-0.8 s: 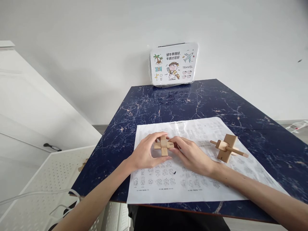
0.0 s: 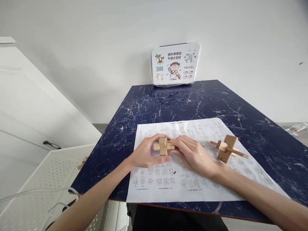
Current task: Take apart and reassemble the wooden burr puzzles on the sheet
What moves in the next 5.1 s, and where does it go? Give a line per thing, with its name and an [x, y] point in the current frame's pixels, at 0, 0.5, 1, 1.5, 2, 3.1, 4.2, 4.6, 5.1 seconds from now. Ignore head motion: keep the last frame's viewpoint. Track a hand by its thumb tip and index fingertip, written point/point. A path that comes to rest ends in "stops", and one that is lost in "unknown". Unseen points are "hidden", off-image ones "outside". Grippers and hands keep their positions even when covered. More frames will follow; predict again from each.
light wooden notched burr block: [164, 147] [164, 147] [165, 149] [165, 149] [164, 151] [169, 154] [169, 153] [170, 145] [169, 144]
left hand: [172, 160]/[172, 141] [174, 161]/[171, 141] [175, 163]/[170, 139] [175, 164]/[170, 140] [173, 167]/[174, 148] [172, 152]/[175, 141] [172, 152]/[175, 140] [174, 160]/[169, 128] [172, 151]/[178, 139]
right hand: [171, 151]/[166, 145] [173, 150]/[168, 148] [172, 148]/[170, 148] [173, 150]/[169, 149] [173, 156]/[167, 152] [173, 145]/[172, 152] [172, 145]/[173, 151] [176, 144]/[175, 143] [175, 148]/[172, 144]

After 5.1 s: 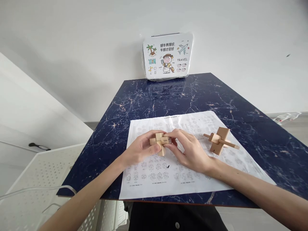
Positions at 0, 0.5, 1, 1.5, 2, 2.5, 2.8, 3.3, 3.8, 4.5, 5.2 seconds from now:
light wooden notched burr block: [161, 141] [158, 138] [159, 141] [161, 147] [161, 147] [161, 147] [161, 144] [161, 145] [159, 141] [158, 137] [158, 136]
left hand: [163, 148]/[170, 135] [165, 150]/[164, 130] [170, 156]/[163, 127] [172, 162]/[167, 136] [173, 163]/[166, 137] [173, 162]/[165, 137] [171, 157]/[163, 135] [172, 161]/[164, 136] [169, 152]/[160, 133] [164, 145]/[162, 132] [163, 141]/[162, 132]
right hand: [167, 144]/[165, 140] [166, 143]/[163, 137] [165, 144]/[170, 149] [165, 148]/[162, 152] [164, 149]/[165, 155] [164, 149]/[165, 156] [165, 148]/[168, 154] [162, 152]/[164, 156] [165, 148]/[168, 154] [163, 142]/[168, 151] [163, 141]/[169, 148]

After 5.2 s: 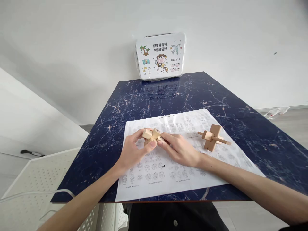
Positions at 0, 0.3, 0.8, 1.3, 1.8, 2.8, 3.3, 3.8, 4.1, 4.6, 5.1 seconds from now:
light wooden notched burr block: [152, 137] [152, 137] [152, 138] [152, 141] [153, 144] [152, 145] [152, 146] [157, 136] [155, 135] [157, 139] [160, 134]
left hand: [157, 142]/[156, 133] [157, 142]/[156, 132] [159, 145]/[154, 131] [159, 149]/[156, 132] [162, 158]/[156, 135] [161, 153]/[157, 134] [161, 153]/[156, 140] [171, 139]/[160, 130] [167, 139]/[161, 131] [167, 144]/[160, 131] [172, 139]/[164, 125]
right hand: [158, 142]/[164, 149] [158, 141]/[164, 149] [158, 142]/[165, 148] [158, 147]/[159, 156] [158, 152]/[162, 158] [157, 151]/[158, 153] [160, 150]/[163, 155] [167, 139]/[165, 145] [161, 143]/[161, 145] [165, 143]/[166, 148] [166, 140]/[160, 142]

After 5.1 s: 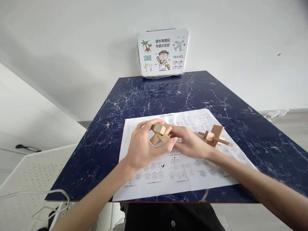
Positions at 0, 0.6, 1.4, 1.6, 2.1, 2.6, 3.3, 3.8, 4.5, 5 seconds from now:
light wooden notched burr block: [161, 133] [158, 131] [158, 133] [161, 137] [165, 131] [172, 122] [163, 132] [163, 137] [165, 130] [167, 127]
light wooden notched burr block: hidden hidden hidden hidden [158, 131] [165, 120] [157, 132] [157, 136] [157, 131] [141, 120]
left hand: [172, 139]/[165, 123] [167, 140]/[162, 125] [163, 140]/[163, 138] [164, 141]/[163, 144] [163, 140]/[167, 137] [159, 137]/[153, 128] [159, 135]/[160, 130] [161, 140]/[164, 136] [156, 134]/[157, 131] [142, 123]/[138, 128]
right hand: [166, 139]/[160, 141] [163, 136]/[163, 137] [159, 144]/[159, 123] [160, 149]/[155, 127] [162, 143]/[161, 123] [163, 133]/[170, 115] [157, 143]/[159, 125] [157, 151]/[156, 125] [159, 140]/[161, 119] [160, 135]/[163, 119]

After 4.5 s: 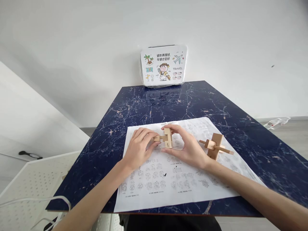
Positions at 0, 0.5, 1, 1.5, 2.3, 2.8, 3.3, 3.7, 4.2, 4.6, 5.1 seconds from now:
light wooden notched burr block: [168, 139] [169, 135] [165, 138] [158, 139] hidden hidden hidden hidden hidden hidden hidden
light wooden notched burr block: [160, 139] [145, 128] [145, 135] hidden hidden hidden hidden hidden hidden hidden hidden
left hand: [159, 141]/[160, 139] [145, 131]/[141, 136] [146, 136]/[141, 138] [163, 147]/[163, 133] [143, 135]/[142, 135] [139, 133]/[139, 128] [140, 133]/[140, 130] [141, 131]/[140, 128] [138, 128]/[138, 125] [138, 128]/[138, 125] [142, 126]/[138, 117]
right hand: [162, 148]/[164, 127] [163, 143]/[166, 127] [164, 146]/[161, 129] [167, 143]/[159, 132] [168, 144]/[162, 140] [168, 145]/[162, 141] [166, 149]/[158, 149] [165, 149]/[158, 151] [165, 150]/[158, 155] [173, 148]/[163, 151] [209, 147]/[204, 137]

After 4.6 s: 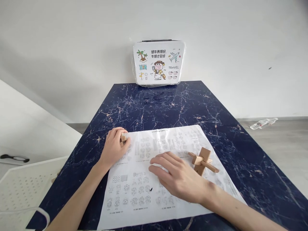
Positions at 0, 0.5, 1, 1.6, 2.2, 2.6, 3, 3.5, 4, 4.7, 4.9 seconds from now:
flat brown slotted puzzle slat: [202, 161] [202, 157] [171, 144] [166, 149] [167, 147] [165, 153] [166, 149] [153, 140] [162, 142] [166, 146] [167, 146]
flat brown notched puzzle slat: hidden hidden hidden [160, 147] [161, 147] [161, 148] [161, 148] [152, 139] [158, 141] stops
flat brown notched puzzle slat: hidden hidden hidden hidden [169, 143] [172, 142] [179, 133] [170, 145] [171, 149] stops
left hand: [128, 138]/[128, 134] [132, 138]/[127, 128] [160, 149]/[161, 137] [161, 146]/[160, 151] [159, 145]/[158, 149] [159, 148]/[159, 151] [157, 144]/[157, 150] [144, 132]/[146, 143] [154, 138]/[153, 146] stops
right hand: [161, 169]/[150, 172] [197, 165]/[193, 154] [173, 142]/[168, 142] [167, 155]/[163, 139] [163, 157]/[166, 137] [169, 150]/[171, 134] [175, 138]/[178, 129] [164, 150]/[169, 137] [162, 156]/[167, 131] [164, 158]/[168, 133] [165, 157]/[168, 133]

